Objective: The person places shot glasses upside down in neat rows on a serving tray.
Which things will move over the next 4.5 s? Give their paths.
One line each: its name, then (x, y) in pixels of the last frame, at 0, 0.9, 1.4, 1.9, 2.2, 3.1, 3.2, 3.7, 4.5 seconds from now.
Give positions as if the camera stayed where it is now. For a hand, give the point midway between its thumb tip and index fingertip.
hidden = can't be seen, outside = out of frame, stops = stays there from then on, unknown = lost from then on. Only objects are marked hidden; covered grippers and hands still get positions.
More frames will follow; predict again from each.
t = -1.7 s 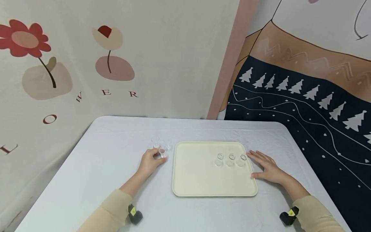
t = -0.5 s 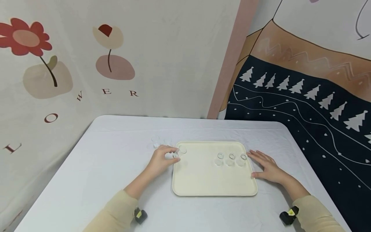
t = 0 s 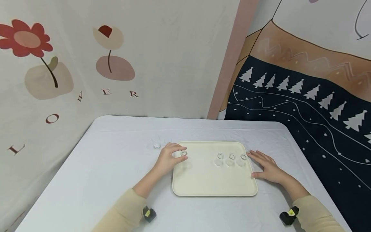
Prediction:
clear shot glass: (184, 157) (204, 156) (207, 158) stops
left hand: (182, 154) (202, 152) (205, 155) (205, 156) (204, 155) (165, 147) (162, 145) (150, 140) (151, 144)

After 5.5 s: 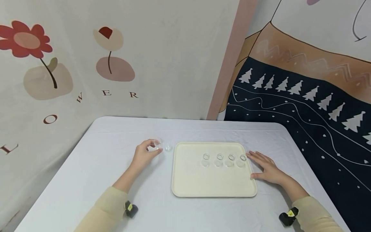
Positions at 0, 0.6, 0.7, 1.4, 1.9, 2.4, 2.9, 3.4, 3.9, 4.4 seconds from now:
clear shot glass: (157, 144) (170, 151) (175, 152) (190, 157) (194, 158) stops
left hand: (155, 147) (166, 151) (169, 152) (187, 153) (191, 154) (191, 156) (184, 151) (167, 141) (161, 142) (162, 146)

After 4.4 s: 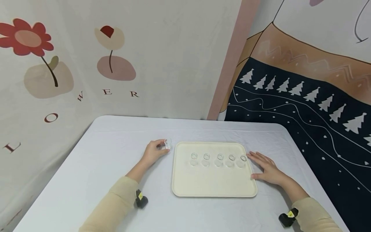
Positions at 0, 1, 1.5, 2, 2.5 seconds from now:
clear shot glass: (167, 144) (166, 144) (167, 147) (174, 151) hidden
left hand: (162, 146) (161, 148) (162, 147) (170, 148) unknown

